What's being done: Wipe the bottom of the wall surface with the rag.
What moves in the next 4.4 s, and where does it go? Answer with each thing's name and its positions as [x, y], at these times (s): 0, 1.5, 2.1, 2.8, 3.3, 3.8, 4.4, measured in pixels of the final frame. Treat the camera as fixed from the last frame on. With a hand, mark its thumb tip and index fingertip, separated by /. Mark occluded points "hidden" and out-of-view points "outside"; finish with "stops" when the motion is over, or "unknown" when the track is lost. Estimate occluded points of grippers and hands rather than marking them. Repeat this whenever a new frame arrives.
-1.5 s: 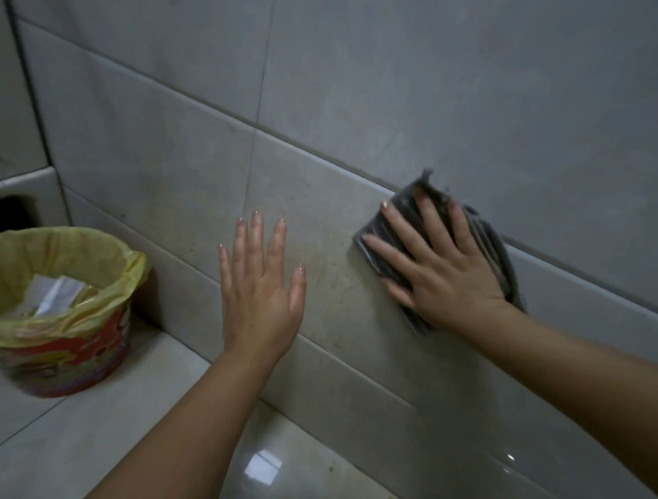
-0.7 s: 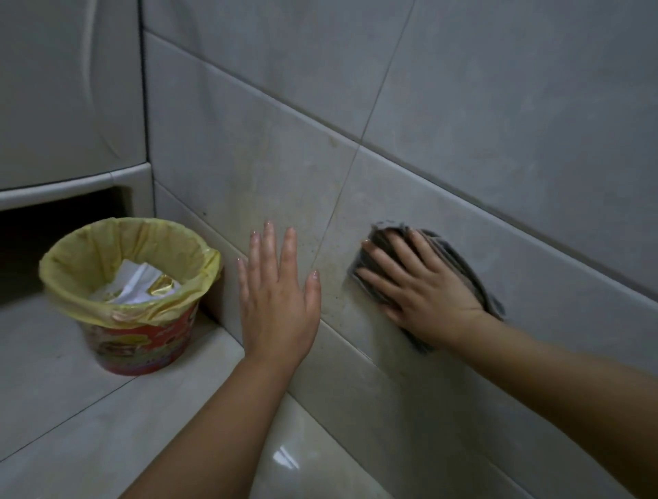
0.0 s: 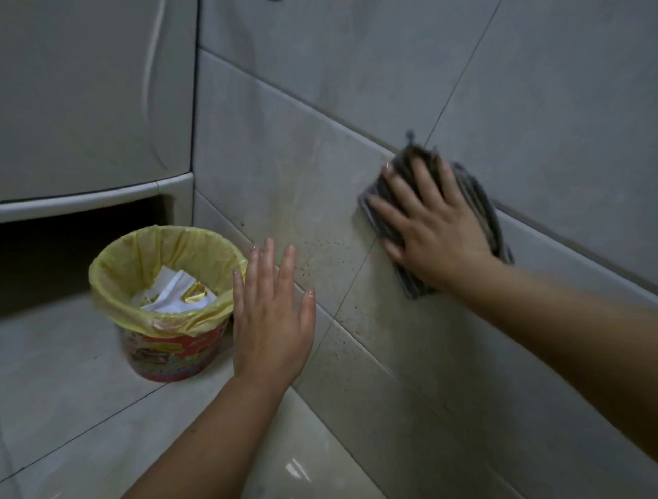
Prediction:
gray striped rag: [434, 221] [324, 198] [342, 237] [298, 249] [309, 187] [347, 306] [373, 331]
left hand: [305, 291]/[285, 246] [270, 267]/[254, 239] [267, 275]/[255, 245] [249, 265]/[234, 236] [259, 271]/[248, 240] [264, 285]/[254, 253] [297, 296]/[289, 263]
right hand: [380, 229]/[373, 184] [285, 213]/[273, 178] [308, 246]/[298, 221] [269, 265]/[255, 240] [272, 201]/[261, 167] [323, 313]/[309, 288] [351, 337]/[337, 311]

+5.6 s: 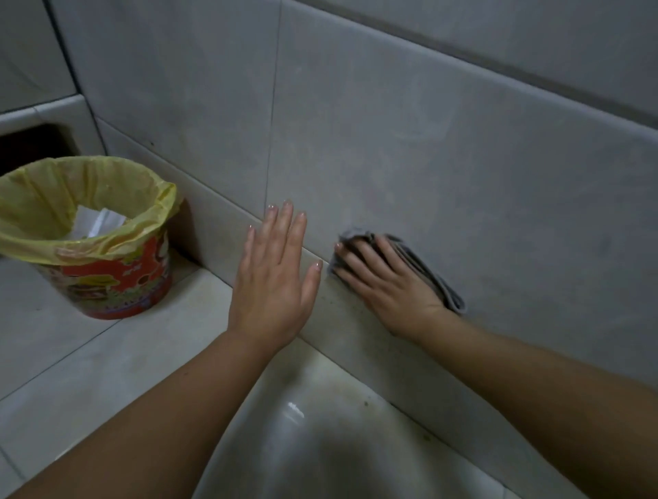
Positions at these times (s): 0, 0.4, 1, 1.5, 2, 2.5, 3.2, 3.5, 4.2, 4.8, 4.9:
gray striped rag: [396, 273] [491, 275] [551, 306] [644, 359] outside [578, 409] [367, 270] [345, 300] [286, 243] [256, 236] [235, 213]
left hand: [314, 261]/[296, 213] [370, 270]/[358, 221] [424, 297]/[418, 246] [439, 327]/[441, 277] [448, 331]/[451, 280] [391, 319]/[394, 270] [249, 300]/[244, 255] [214, 301]/[209, 261] [201, 290]/[197, 259] [197, 279]/[193, 254] [193, 279]/[190, 255]
right hand: [375, 287]/[353, 260] [452, 278]/[426, 244] [510, 315]/[487, 277] [579, 343]/[594, 308] outside [542, 400]/[520, 363] [339, 285]/[318, 256] [323, 312]/[302, 288] [256, 259]/[229, 235] [226, 250]/[210, 234] [206, 228]/[189, 210]

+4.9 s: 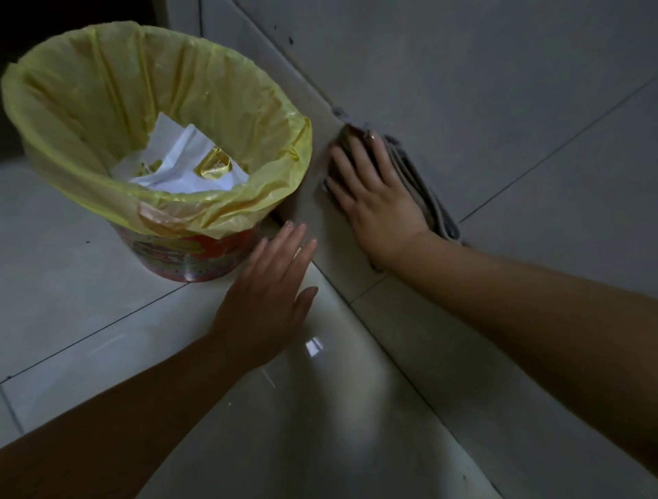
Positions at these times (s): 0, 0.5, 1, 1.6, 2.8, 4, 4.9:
gray striped rag: [391, 193] [358, 272] [378, 255] [469, 339] [400, 308] [472, 400] outside
left hand: [309, 278]/[306, 237] [270, 300]/[270, 255] [314, 286]/[312, 244] [369, 359]/[356, 296] [317, 345]/[316, 283] [367, 404]/[365, 331] [511, 446]/[508, 367]
right hand: [342, 205]/[321, 168] [329, 296]/[307, 265] [337, 272]/[317, 237] [424, 355]/[394, 318] [364, 318]/[345, 282] [435, 407]/[407, 370] [617, 495]/[564, 425]

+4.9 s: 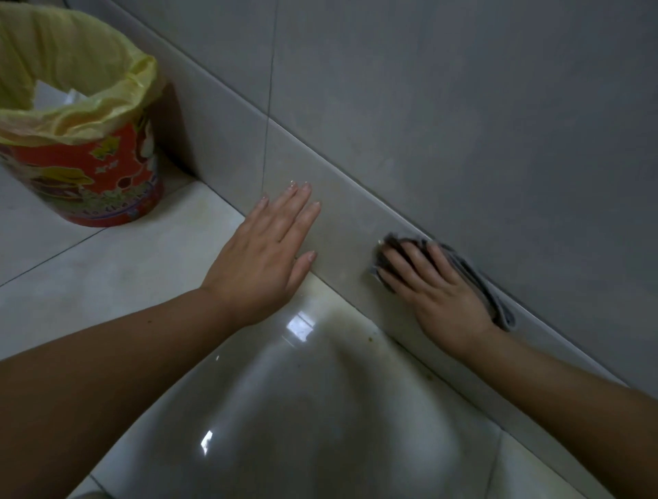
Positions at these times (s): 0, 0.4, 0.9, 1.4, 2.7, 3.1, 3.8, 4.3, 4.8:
gray striped rag: [444, 283] [410, 288] [385, 273] [397, 313] [492, 353] [602, 390] [551, 392] [411, 318] [396, 322]
left hand: [313, 249]/[311, 199] [318, 267]/[317, 218] [290, 254]/[288, 204] [289, 265]/[289, 216] [399, 324]/[405, 273] [434, 340]/[444, 288] [403, 345]/[409, 291] [332, 313]/[334, 267] [342, 311]/[345, 264]
right hand: [420, 283]/[389, 250] [390, 305]/[371, 277] [359, 281]/[338, 251] [376, 327]/[362, 302] [475, 361]/[443, 323] [573, 386]/[545, 349] [526, 388]/[499, 352] [391, 317]/[377, 287] [375, 329]/[362, 302]

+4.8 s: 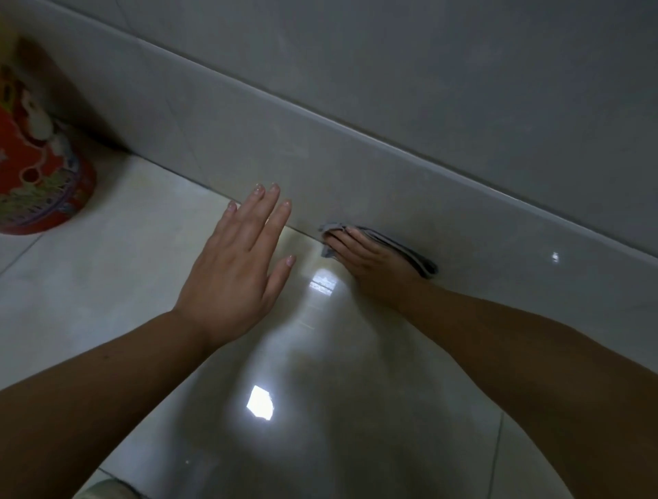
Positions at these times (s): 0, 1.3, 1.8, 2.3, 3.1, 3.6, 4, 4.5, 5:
gray striped rag: [377, 252] outside outside outside [620, 316] outside outside [636, 332] [619, 323]
left hand: [292, 252]/[284, 198] outside outside outside [650, 354]/outside outside [620, 340]/outside [620, 342]/[656, 278] [626, 345]/outside
right hand: [356, 264]/[338, 239] outside outside outside [568, 318]/[610, 283] [645, 320]/outside outside [647, 330]/[622, 352] [644, 327]/[597, 322]

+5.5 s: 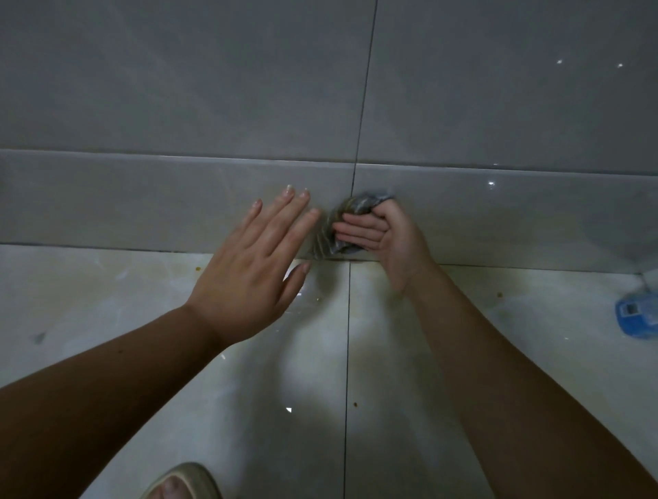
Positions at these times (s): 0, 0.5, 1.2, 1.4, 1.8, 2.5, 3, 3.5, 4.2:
gray striped rag: [350, 223] [407, 255] [465, 205] [466, 231] [471, 236] [477, 241] [513, 240] [551, 227] [611, 242]
left hand: [305, 259]/[306, 207] [326, 254]/[327, 199] [372, 244]/[375, 185] [376, 251]/[383, 194] [393, 245]/[399, 186] [403, 251]/[411, 191] [415, 250]/[424, 189] [440, 240]/[452, 180] [506, 252]/[522, 194]
right hand: [370, 212]/[344, 222] [437, 234]/[410, 242] [521, 193]/[494, 205] [514, 219]/[481, 224] [530, 211]/[494, 215] [518, 236]/[523, 237] [535, 222]/[544, 214] [576, 218]/[594, 212] [656, 230]/outside

